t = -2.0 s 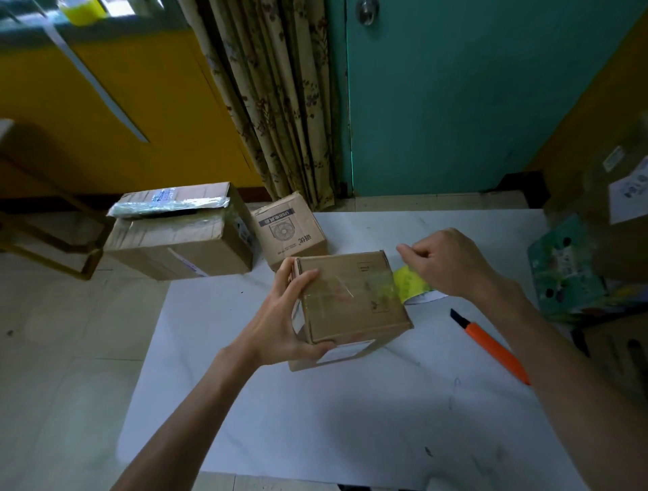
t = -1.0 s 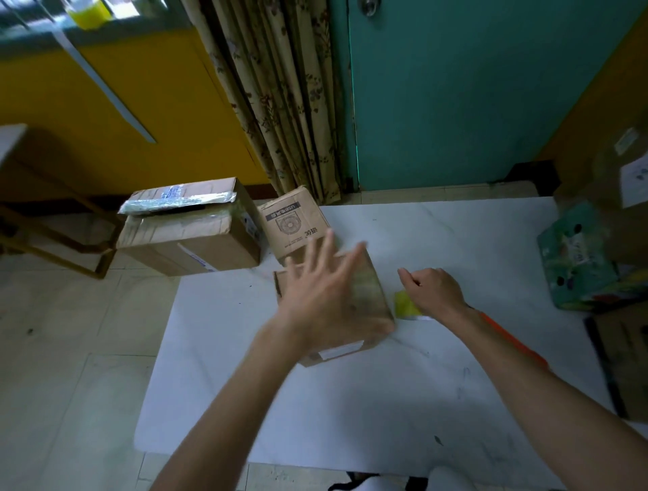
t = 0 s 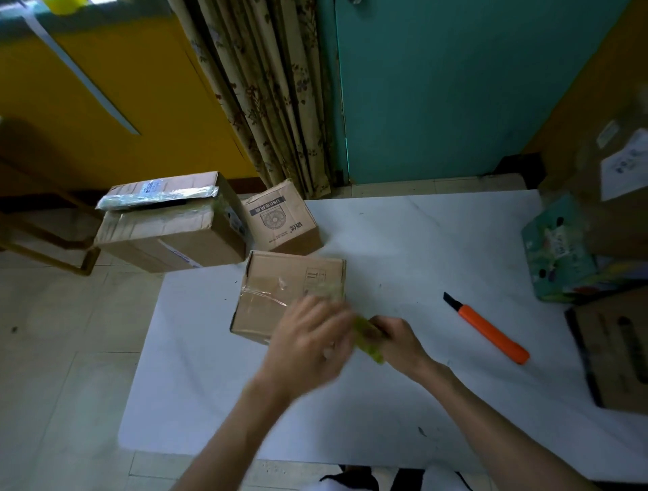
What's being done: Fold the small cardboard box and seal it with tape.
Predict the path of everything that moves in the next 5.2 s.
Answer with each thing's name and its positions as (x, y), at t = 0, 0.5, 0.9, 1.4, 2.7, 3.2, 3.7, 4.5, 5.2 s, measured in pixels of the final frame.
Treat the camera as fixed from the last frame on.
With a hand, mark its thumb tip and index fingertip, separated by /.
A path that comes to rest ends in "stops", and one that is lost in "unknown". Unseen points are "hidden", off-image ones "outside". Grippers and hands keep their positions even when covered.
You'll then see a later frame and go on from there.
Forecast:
taped cardboard box with white labels: (289, 297) (285, 290) (289, 284) (288, 280) (292, 270) (297, 265) (300, 263) (309, 260) (307, 257)
yellowish tape roll: (368, 339) (367, 347) (362, 348) (336, 347) stops
orange utility knife: (488, 329) (488, 329) (488, 329) (483, 326) (369, 332) (352, 342) (348, 345) (357, 356) (369, 372)
left hand: (352, 327)/(358, 314) (341, 327)/(343, 326) (328, 320)/(327, 313) (321, 320)/(322, 313) (315, 315)/(327, 315) (312, 313)/(318, 313) (308, 311)/(312, 310) (313, 311)/(313, 304) (310, 302)/(313, 300)
right hand: (356, 325)/(374, 346) (355, 328)/(377, 349) (357, 332)/(378, 351) (471, 329)/(481, 321) (362, 337)/(358, 327) (342, 339)/(348, 353) (344, 341)/(346, 354) (336, 324)/(348, 350) (351, 328)/(358, 358)

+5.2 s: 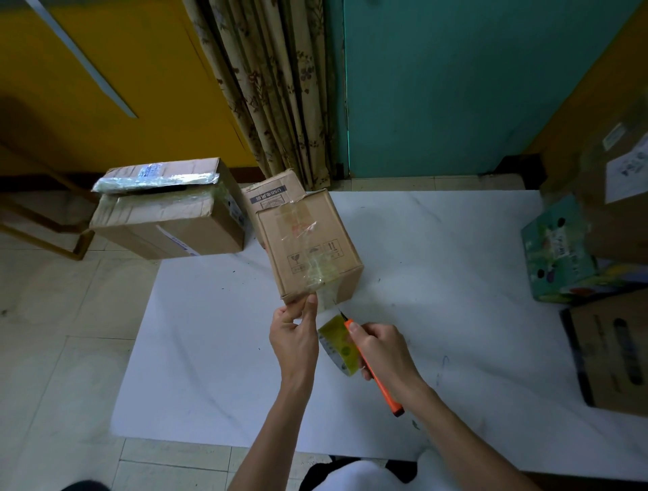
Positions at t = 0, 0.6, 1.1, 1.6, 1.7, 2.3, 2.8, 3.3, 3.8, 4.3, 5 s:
taped cardboard box with white labels: (309, 248) (310, 250) (308, 250) (311, 250) (312, 250) (314, 248) (315, 244) (315, 243) (316, 239) (318, 234) (321, 231)
yellowish tape roll: (339, 345) (342, 343) (341, 362) (331, 367) (332, 367) (338, 342) (339, 349) (339, 342) (301, 323) stops
orange utility knife: (372, 365) (379, 357) (381, 343) (370, 369) (370, 369) (370, 343) (373, 352) (369, 338) (365, 329) (372, 313) (336, 305)
left hand: (311, 294)/(314, 292) (314, 294)/(317, 289) (315, 296)/(321, 294) (318, 294)/(327, 303) (317, 293)/(324, 298) (321, 288)/(325, 288) (319, 286)/(321, 289) (314, 290)/(325, 288) (315, 285)/(325, 288) (309, 275)/(313, 294) (308, 275)/(314, 274)
right hand: (351, 321)/(356, 351) (346, 340)/(363, 352) (352, 325)/(372, 353) (337, 335)/(359, 366) (339, 337)/(359, 367) (342, 312)/(361, 342) (345, 320)/(364, 347) (347, 330)/(358, 332) (347, 325)/(356, 329) (341, 308)/(349, 303) (321, 302)/(330, 310)

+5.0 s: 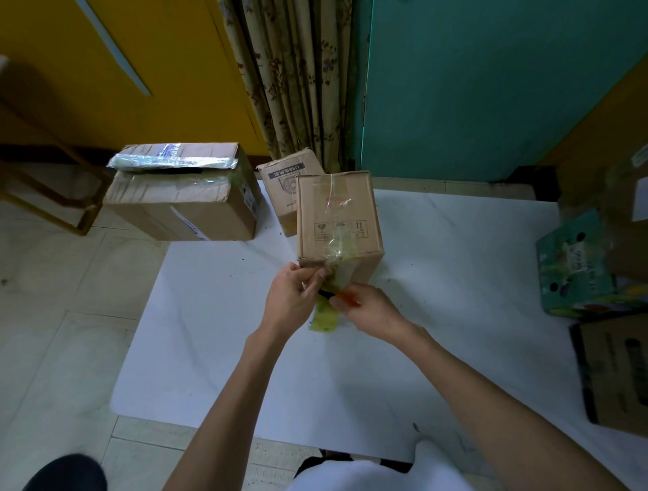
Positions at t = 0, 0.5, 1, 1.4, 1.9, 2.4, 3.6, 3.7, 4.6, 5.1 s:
orange utility knife: (351, 302) (350, 299) (359, 340) (344, 352) (351, 353) (419, 385) (472, 350) stops
left hand: (323, 269)/(328, 269) (318, 266)/(324, 267) (320, 268)/(324, 269) (318, 271)/(323, 270) (324, 273)/(325, 270) (317, 251)/(321, 252) (325, 275)/(329, 272) (326, 273)/(332, 273) (319, 318)/(313, 308) (329, 270)/(317, 282)
right hand: (333, 298)/(342, 307) (333, 294)/(348, 309) (334, 307)/(332, 320) (330, 315)/(329, 323) (342, 312)/(335, 318) (407, 339)/(401, 348) (337, 252)/(342, 233) (298, 249)/(306, 211) (323, 257)/(319, 213) (319, 258)/(317, 215)

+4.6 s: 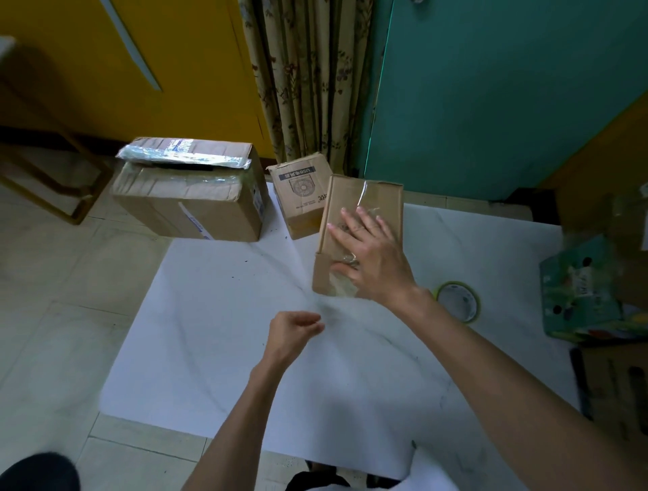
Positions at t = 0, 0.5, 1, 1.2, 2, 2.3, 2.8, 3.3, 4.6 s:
taped cardboard box with white labels: (359, 235) (359, 236) (357, 235) (358, 234) (363, 248) (366, 263) (357, 278) (354, 280) (358, 283)
left hand: (323, 326)/(317, 316) (336, 278)/(323, 290) (342, 283)/(315, 273) (334, 287)/(319, 276) (342, 217)/(328, 224) (303, 250)/(314, 257) (357, 274)/(303, 241) (322, 272)/(297, 254) (338, 256)/(303, 257)
right hand: (333, 264)/(333, 220) (329, 266)/(330, 222) (334, 270)/(329, 223) (339, 272)/(333, 221) (394, 229)/(378, 243) (366, 251)/(371, 230) (352, 275)/(423, 245) (394, 265)/(409, 264) (384, 262)/(412, 270)

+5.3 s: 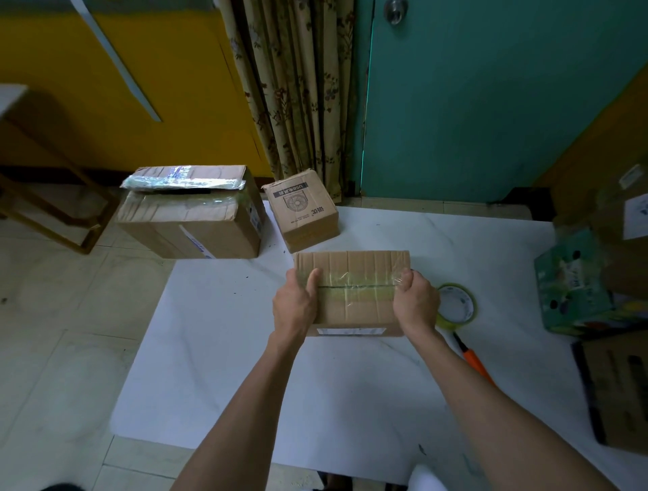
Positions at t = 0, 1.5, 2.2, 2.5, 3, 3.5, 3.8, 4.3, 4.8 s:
taped cardboard box with white labels: (353, 292) (354, 293) (356, 292) (356, 294) (355, 293) (352, 293) (360, 291) (339, 297) (332, 298)
left hand: (316, 267)/(301, 272) (306, 275)/(298, 269) (319, 265)/(305, 279) (339, 279)/(305, 271) (321, 274)/(306, 279) (309, 271)/(311, 298) (307, 287)/(320, 306) (317, 262)/(319, 269) (290, 268)/(297, 277)
right hand: (413, 270)/(404, 284) (405, 282)/(404, 289) (400, 273)/(409, 280) (383, 277)/(403, 290) (411, 273)/(398, 293) (421, 275)/(410, 307) (383, 266)/(389, 254) (333, 281)/(387, 267) (375, 269)/(370, 290)

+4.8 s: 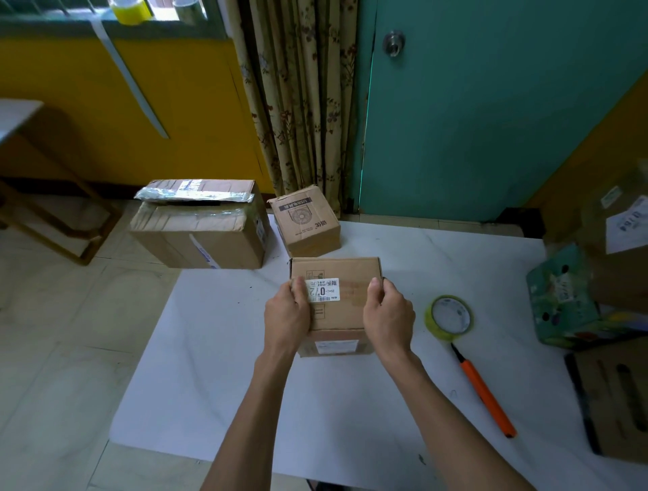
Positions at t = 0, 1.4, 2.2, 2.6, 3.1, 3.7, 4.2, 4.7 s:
taped cardboard box with white labels: (336, 305) (336, 305) (337, 305) (335, 305) (366, 300) (362, 315) stops
left hand: (297, 275)/(302, 285) (291, 272)/(305, 303) (302, 274)/(306, 292) (292, 274)/(305, 288) (305, 291)/(322, 303) (352, 300)/(310, 294) (319, 296)/(304, 293) (346, 295)/(308, 298)
right hand: (377, 277)/(372, 297) (383, 273)/(374, 300) (363, 279)/(363, 297) (384, 283)/(377, 311) (364, 281)/(368, 270) (356, 307)/(426, 286) (398, 293)/(416, 303) (360, 299)/(415, 298)

